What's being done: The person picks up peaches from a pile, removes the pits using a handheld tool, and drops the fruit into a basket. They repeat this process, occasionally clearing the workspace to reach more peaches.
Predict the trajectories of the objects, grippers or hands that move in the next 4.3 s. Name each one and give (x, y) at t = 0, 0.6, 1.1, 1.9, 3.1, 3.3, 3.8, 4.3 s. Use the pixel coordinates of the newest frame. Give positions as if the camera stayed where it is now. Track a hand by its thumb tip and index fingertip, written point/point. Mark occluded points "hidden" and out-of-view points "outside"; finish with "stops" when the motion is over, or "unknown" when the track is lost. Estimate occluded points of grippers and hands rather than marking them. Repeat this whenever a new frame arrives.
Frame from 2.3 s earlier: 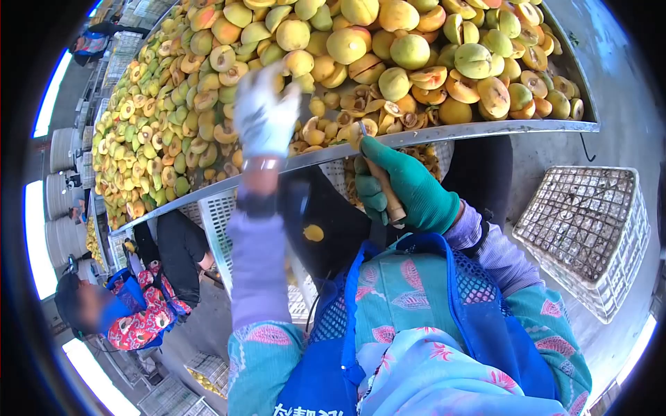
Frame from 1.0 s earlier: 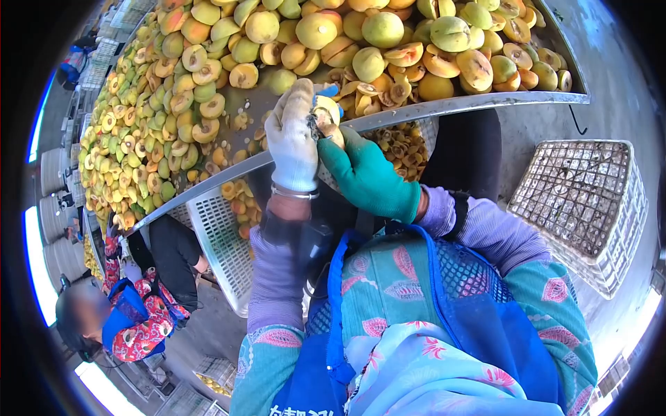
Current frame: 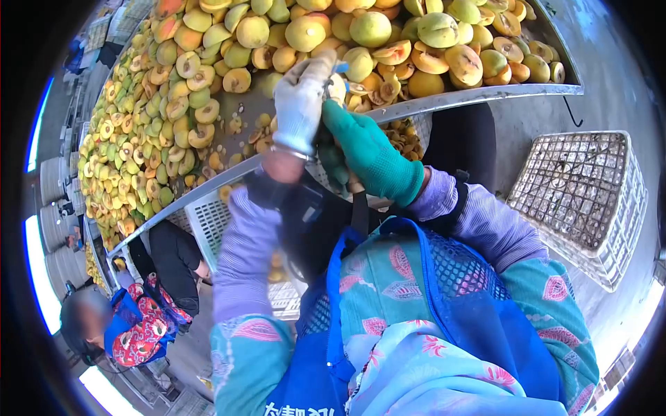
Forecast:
wooden-handled pitting tool: (341, 151) (346, 140) (347, 140) (329, 139) (340, 135) (333, 123) (320, 185) (347, 189)
yellow peach half: (335, 89) (343, 88) (341, 93) (326, 116) (344, 102) (338, 86) (299, 103) hidden
left hand: (331, 63)/(342, 66) (335, 55)/(346, 64) (316, 64)/(339, 68) (301, 92)/(317, 84) (349, 60)/(357, 75) (325, 48)/(343, 58) (250, 71)/(297, 72) (243, 119)/(231, 118)
right hand: (332, 106)/(323, 152) (338, 106)/(327, 146) (337, 109)/(330, 149) (308, 151)/(315, 163) (321, 123)/(321, 177) (318, 110)/(314, 158) (292, 140)/(306, 193) (323, 166)/(330, 194)

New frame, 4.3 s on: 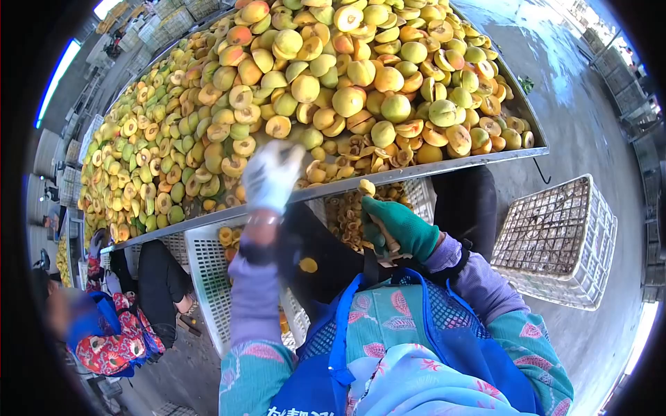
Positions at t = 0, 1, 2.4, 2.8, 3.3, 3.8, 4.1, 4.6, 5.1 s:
wooden-handled pitting tool: (379, 220) (344, 175) (360, 200) (387, 140) (375, 127) (395, 60) (369, 32) (362, 68) (359, 171)
greenish peach half: (309, 138) (335, 164) (299, 185) hidden hidden hidden hidden hidden hidden
left hand: (299, 155)/(283, 152) (320, 133)/(338, 143) (288, 157)/(309, 162) (309, 159)/(291, 152) (348, 136)/(353, 136) (320, 41)/(304, 31) (313, 2)/outside (311, 99)/(300, 80) (293, 138)/(284, 119)
right hand: (363, 201)/(363, 225) (341, 183)/(341, 178) (350, 182)/(355, 209) (380, 148)/(390, 150) (369, 131)/(366, 149) (386, 64)/(394, 70) (362, 35)/(369, 45) (357, 68)/(366, 83) (353, 181)/(357, 185)

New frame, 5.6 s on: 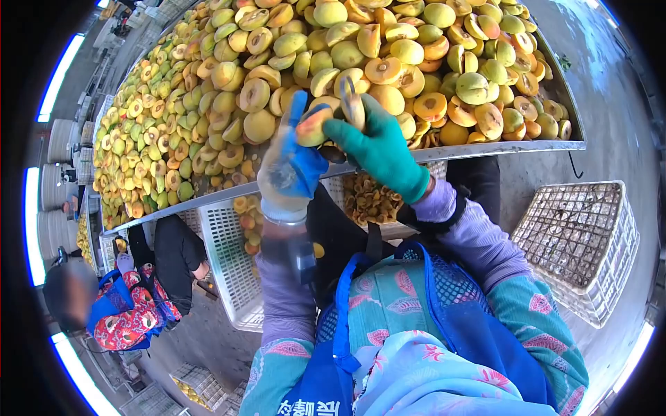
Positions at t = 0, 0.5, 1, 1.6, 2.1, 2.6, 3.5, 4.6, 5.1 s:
wooden-handled pitting tool: (353, 107) (343, 158) (344, 148) (347, 151) (349, 159) (361, 191) (415, 217) (350, 150) (364, 134)
red-blushed peach half: (313, 126) (317, 150) (329, 137) (338, 144) (345, 138) (354, 136) (239, 226) hidden hidden
yellow peach half: (259, 126) (259, 126) (259, 126) (259, 126) (259, 126) (259, 126) (259, 126) (333, 143) (328, 136)
left hand: (311, 133)/(309, 102) (294, 130)/(319, 115) (314, 122)/(328, 116) (316, 118)/(330, 115) (331, 114)/(345, 115) (349, 111)/(362, 116) (246, 221)/(227, 219) (314, 122)/(330, 114) (321, 132)/(322, 115)
right hand: (330, 125)/(334, 126) (339, 173)/(354, 164) (330, 161)/(350, 151) (344, 154)/(348, 166) (340, 158)/(339, 185) (352, 150)/(343, 191) (405, 190)/(403, 216) (345, 163)/(360, 164) (355, 147)/(363, 138)

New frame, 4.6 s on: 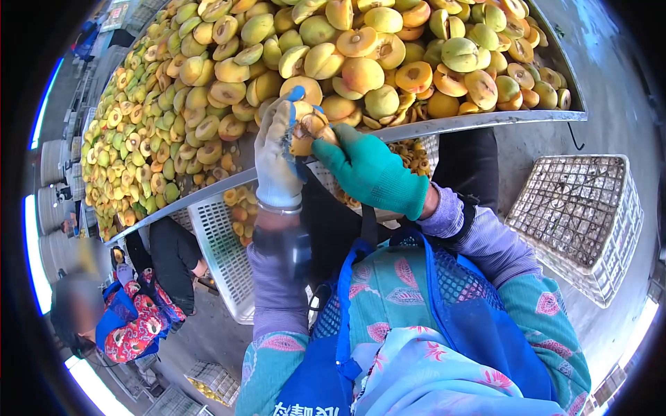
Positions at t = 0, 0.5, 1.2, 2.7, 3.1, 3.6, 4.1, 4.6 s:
wooden-handled pitting tool: (324, 133) (336, 114) (335, 138) (353, 135) (365, 176) (337, 193) (347, 204) (388, 195)
yellow peach half: (304, 127) (300, 120) (326, 127) (353, 117) (356, 124) (324, 134) (326, 148) hidden
left hand: (280, 107)/(299, 95) (290, 117)/(291, 98) (307, 105)/(314, 103) (345, 84)/(354, 87) (348, 93)/(366, 99) (303, 107)/(330, 112) (299, 120)/(327, 119) (217, 161)/(239, 163)
right hand: (319, 148)/(338, 147) (326, 129)/(336, 119) (327, 148)/(327, 150) (343, 132)/(346, 166) (347, 140)/(350, 179) (316, 159)/(321, 194) (320, 171)/(329, 205) (368, 172)/(375, 203)

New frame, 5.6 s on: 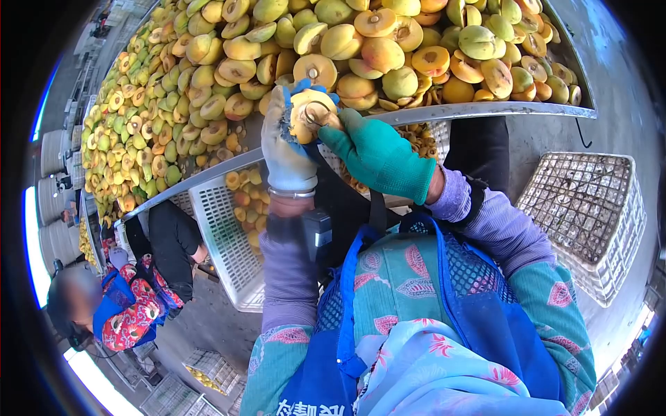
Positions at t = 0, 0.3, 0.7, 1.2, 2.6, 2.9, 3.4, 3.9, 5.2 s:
wooden-handled pitting tool: (330, 122) (336, 126) (342, 137) (359, 180) (410, 188) (369, 144) (347, 128) (351, 126) (402, 133)
yellow-orange peach half: (310, 112) (327, 114) (330, 120) (347, 119) hidden hidden hidden hidden hidden
orange peach half: (268, 103) (268, 103) (268, 103) (268, 103) (268, 103) (283, 98) (342, 112) (351, 110) (382, 107)
left hand: (268, 97)/(301, 85) (313, 88)/(318, 87) (315, 97)/(330, 92) (341, 90)/(350, 90) (252, 128)/(243, 143) (299, 98)/(282, 89) (310, 89)/(335, 93) (331, 81)/(348, 84) (360, 87)/(376, 105)
right hand: (324, 133)/(343, 131) (330, 135)/(341, 132) (335, 141)/(338, 148) (343, 132)/(335, 170) (394, 155)/(395, 180) (366, 151)/(368, 167) (340, 141)/(349, 143) (342, 138)/(345, 146) (397, 130)/(399, 189)

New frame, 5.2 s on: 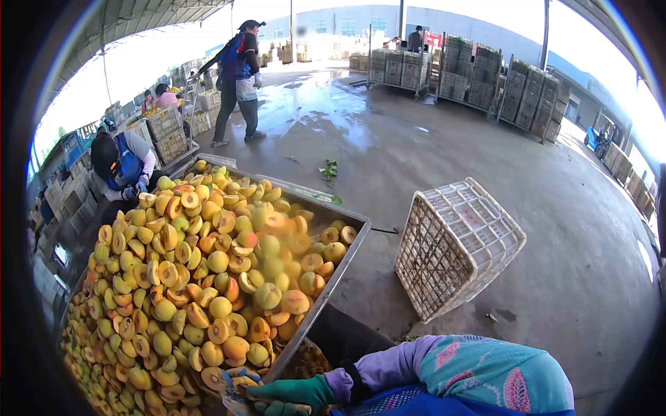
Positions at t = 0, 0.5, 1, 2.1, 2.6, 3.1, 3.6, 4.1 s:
wooden-handled pitting tool: (250, 392) (278, 396) (266, 387) (243, 399) (249, 399) (254, 395) (251, 391) (255, 387)
peach half with pale round pit: (213, 379) (213, 379) (222, 377) outside (237, 408) (238, 400) (238, 391) (242, 378)
left hand: (233, 379)/(248, 380) (198, 404)/(184, 401) (231, 378)/(212, 373) (204, 408)/(209, 398) (212, 400)/(221, 386) (209, 391)/(223, 380) (217, 381)/(225, 374) (226, 367)/(234, 365)
right hand: (248, 392)/(266, 409) (275, 396)/(275, 406) (268, 392)/(271, 406) (243, 414)/(247, 410) (249, 407)/(262, 400) (257, 410)/(261, 396) (254, 400)/(256, 392) (254, 397)/(260, 395)

